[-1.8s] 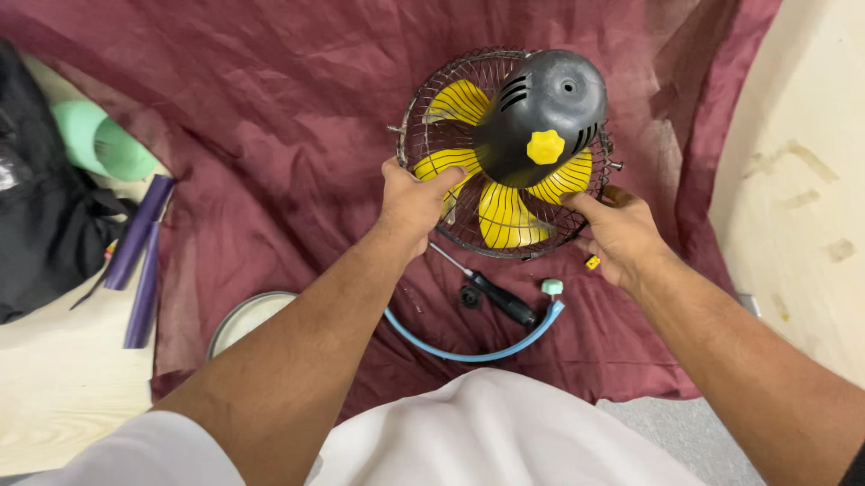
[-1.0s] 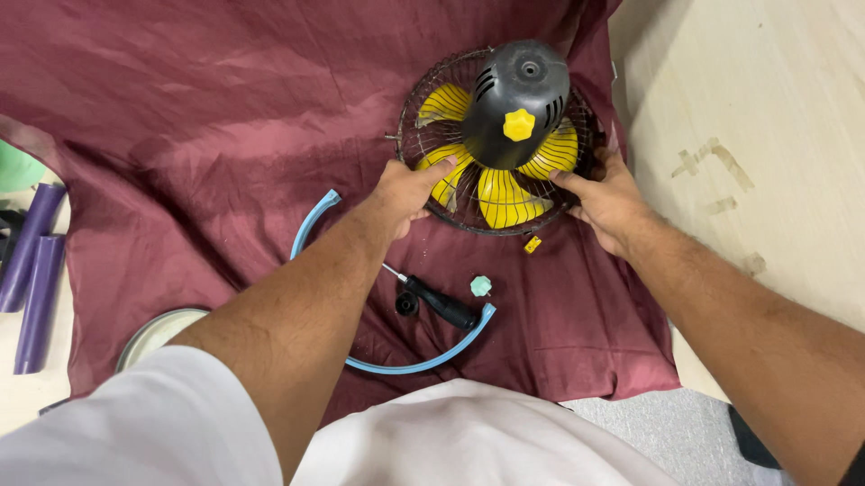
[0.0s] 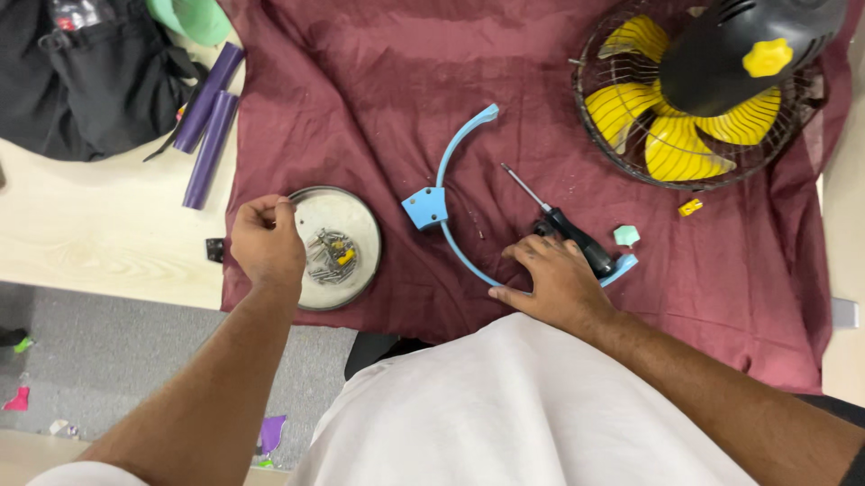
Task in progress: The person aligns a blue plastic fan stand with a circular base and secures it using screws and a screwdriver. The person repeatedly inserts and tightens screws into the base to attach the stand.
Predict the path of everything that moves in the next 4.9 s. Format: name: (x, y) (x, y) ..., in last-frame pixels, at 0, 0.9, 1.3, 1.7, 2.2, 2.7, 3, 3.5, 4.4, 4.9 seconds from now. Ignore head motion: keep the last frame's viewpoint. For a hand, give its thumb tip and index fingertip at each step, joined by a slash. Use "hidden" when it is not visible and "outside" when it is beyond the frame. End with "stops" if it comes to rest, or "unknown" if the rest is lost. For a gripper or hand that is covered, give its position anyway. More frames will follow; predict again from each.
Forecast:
small round dish of screws: (331, 257) (333, 254) (303, 150) (288, 147) (281, 142) stops
long dark screw: hidden hidden (279, 287) (279, 287) hidden hidden hidden (282, 137) hidden hidden
left hand: (284, 201)/(279, 204) (353, 279)/(328, 221) (334, 180)/(299, 125) (322, 161)/(293, 119) (309, 279)/(306, 271) (312, 275)/(315, 256) (304, 280)/(317, 261) (302, 149)/(298, 143) (301, 153)/(302, 151) (373, 228)/(371, 222)
right hand: (496, 293)/(509, 256) (496, 271)/(503, 255) (498, 273)/(504, 261) (504, 274)/(509, 260) (505, 270)/(513, 259) (504, 270)/(508, 259) (503, 270)/(508, 258) (501, 269)/(506, 258) (502, 270)/(508, 256) (420, 205)/(399, 218)

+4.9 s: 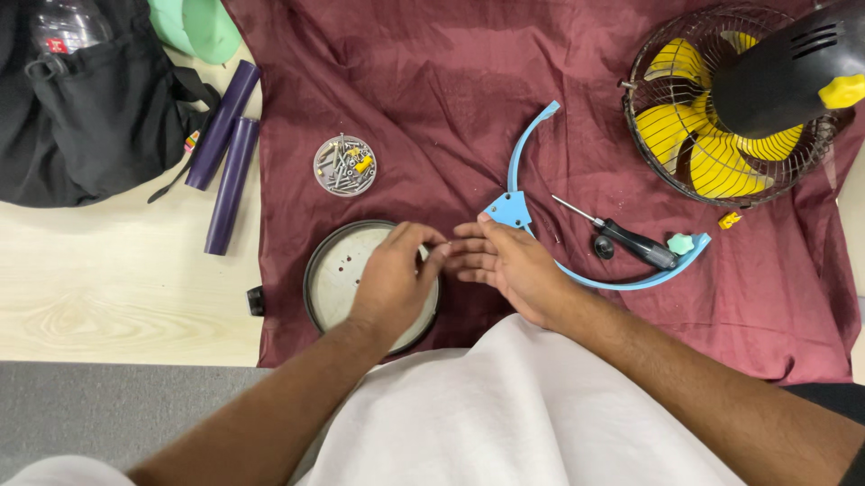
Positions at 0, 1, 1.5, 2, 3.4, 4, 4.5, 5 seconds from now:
light blue curved fan stand: (510, 211) (524, 204) (488, 205) (457, 282) (417, 194) (407, 204) (427, 182) (479, 130)
round base plate, blue with grey underside: (354, 281) (389, 285) (388, 277) (394, 240) (402, 272) (402, 272) (404, 254) (407, 247)
left hand: (446, 254)/(439, 246) (333, 255)/(320, 250) (343, 236)/(349, 240) (342, 210)/(356, 206) (368, 156)/(405, 174) (352, 219)/(366, 211) (348, 253)/(318, 242) (363, 252)/(350, 237)
right hand: (487, 223)/(461, 238) (555, 261)/(565, 255) (551, 271)/(560, 255) (531, 295)/(520, 276) (457, 224)/(471, 243) (443, 232)/(458, 237) (460, 225)/(468, 218) (516, 176)/(513, 194)

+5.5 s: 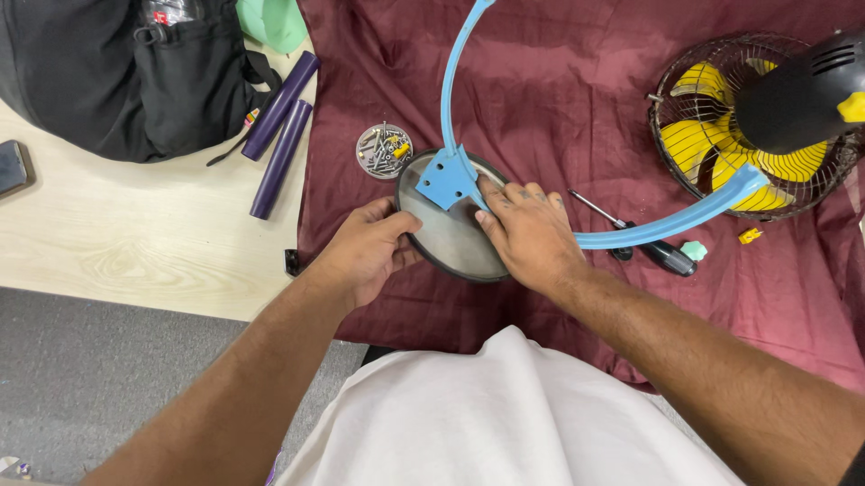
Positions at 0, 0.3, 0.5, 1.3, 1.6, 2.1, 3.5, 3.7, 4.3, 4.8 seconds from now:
light blue curved fan stand: (449, 180) (457, 174) (459, 173) (491, 114) (496, 31) (476, 31) (445, 94) (446, 95) (454, 81) (454, 93)
round base plate, blue with grey underside: (457, 220) (463, 208) (466, 206) (492, 171) (489, 156) (524, 166) (585, 170) (596, 173) (587, 153) (579, 161)
small brass screw: hidden hidden hidden hidden hidden hidden hidden hidden (657, 88) (628, 108)
left hand: (418, 215)/(425, 208) (424, 206)/(432, 195) (426, 207)/(437, 194) (466, 163)/(445, 140) (484, 139)/(402, 100) (476, 142)/(474, 141) (485, 125)/(505, 129) (493, 129)/(512, 121) (519, 125)/(483, 99) (518, 137)/(477, 107)
right hand: (481, 216)/(484, 178) (489, 211)/(491, 172) (491, 210)/(494, 170) (509, 201)/(485, 181) (516, 187)/(494, 173) (548, 225)/(528, 215) (699, 128)/(689, 131) (723, 111)/(704, 110) (687, 78)/(660, 98) (645, 112)/(631, 104)

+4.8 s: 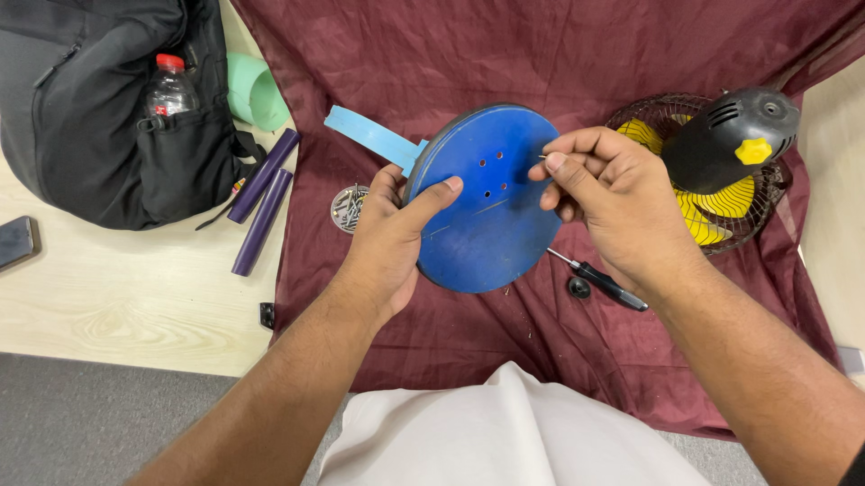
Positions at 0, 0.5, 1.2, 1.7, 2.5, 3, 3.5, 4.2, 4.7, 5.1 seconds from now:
light blue curved fan stand: (403, 153) (408, 156) (412, 160) (411, 157) (412, 161) (399, 147) (349, 124) (224, 86) (209, 100) (240, 136)
round base plate, blue with grey underside: (484, 198) (487, 200) (488, 204) (487, 200) (495, 205) (490, 192) (457, 161) (354, 121) (295, 128) (299, 161)
small brass screw: (541, 157) (516, 161) (502, 161) (497, 164) (515, 151) (589, 72) (551, 87) (509, 96) hidden hidden
left hand: (453, 184)/(428, 162) (458, 187)/(436, 162) (465, 192)/(443, 165) (464, 189)/(442, 161) (465, 192)/(443, 166) (453, 179)/(435, 153) (405, 152)/(398, 135) (288, 108)/(292, 80) (267, 132)/(224, 93) (284, 170)/(240, 124)
right hand: (553, 159)/(543, 154) (524, 172)/(516, 158) (510, 171)/(506, 158) (509, 177)/(505, 162) (517, 163)/(524, 151) (595, 87)/(605, 69) (552, 97)/(563, 80) (515, 105)/(522, 95) (462, 184)/(462, 178) (423, 223)/(420, 219)

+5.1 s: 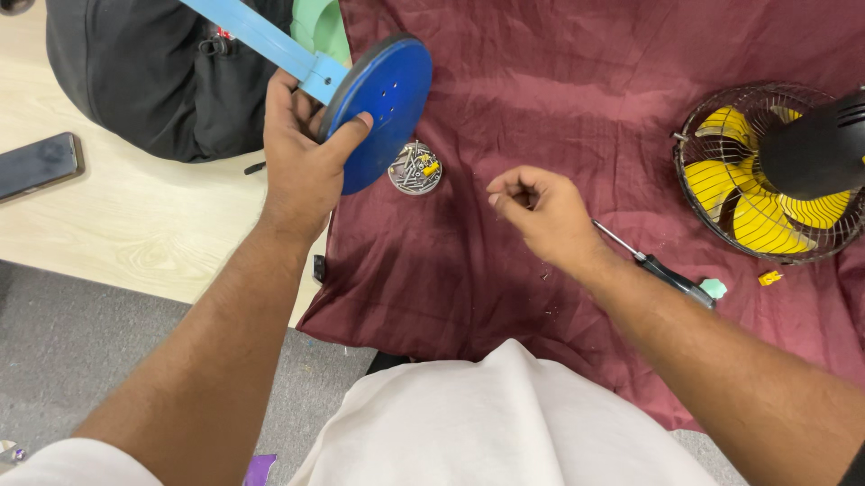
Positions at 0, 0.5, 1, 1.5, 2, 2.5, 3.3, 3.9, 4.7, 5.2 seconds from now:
light blue curved fan stand: (322, 78) (306, 104) (318, 139) (387, 208) (460, 220) (583, 148) (587, 60) (520, 118) (457, 132) (454, 130)
round base plate, blue with grey underside: (378, 113) (362, 140) (366, 172) (436, 224) (513, 229) (640, 198) (665, 164) (619, 182) (560, 179) (555, 177)
left hand: (363, 123)/(321, 65) (342, 149)/(305, 85) (339, 184)/(312, 119) (413, 254)/(381, 187) (494, 260)/(454, 204) (622, 213)/(582, 149) (643, 97)/(594, 100) (586, 119)/(589, 137) (512, 145)/(529, 144) (506, 146)/(520, 145)
right hand: (493, 197)/(489, 193) (524, 252)/(516, 242) (552, 242)/(548, 233) (536, 208)/(535, 202) (597, 184)/(595, 176) (705, 113)/(710, 105) (776, 1)/outside (651, 21)/(646, 13) (585, 28)/(580, 19) (579, 40)/(571, 33)

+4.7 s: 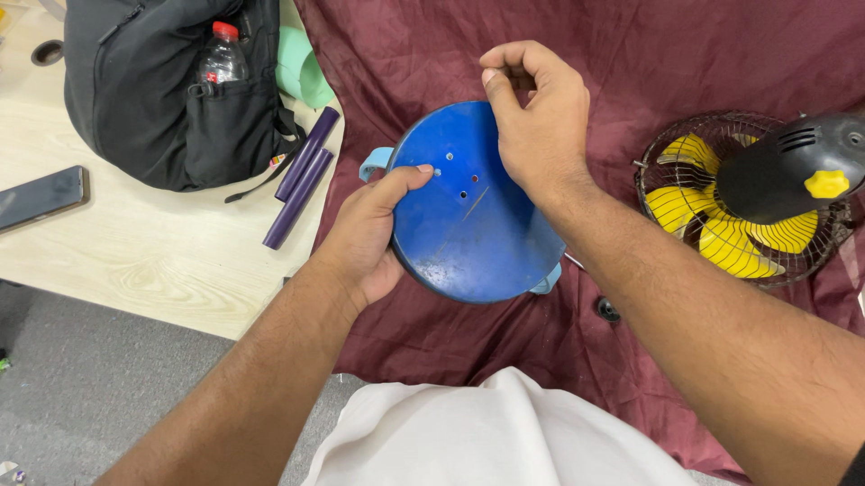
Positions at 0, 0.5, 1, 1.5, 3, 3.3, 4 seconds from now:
light blue curved fan stand: (378, 161) (378, 158) (376, 158) (537, 288) (382, 142) (376, 150) (383, 151)
round base plate, blue with grey underside: (476, 201) (474, 199) (472, 198) (468, 201) (486, 184) stops
left hand: (425, 171)/(451, 170) (421, 172)/(445, 171) (416, 170)/(440, 171) (385, 142)/(437, 158) (420, 129)/(460, 150) (415, 127)/(456, 154) (412, 132)/(462, 151)
right hand: (491, 69)/(487, 61) (489, 79)/(483, 73) (486, 74)/(480, 70) (485, 79)/(479, 76) (500, 39)/(489, 41) (499, 45)/(489, 50) (490, 46)/(486, 51)

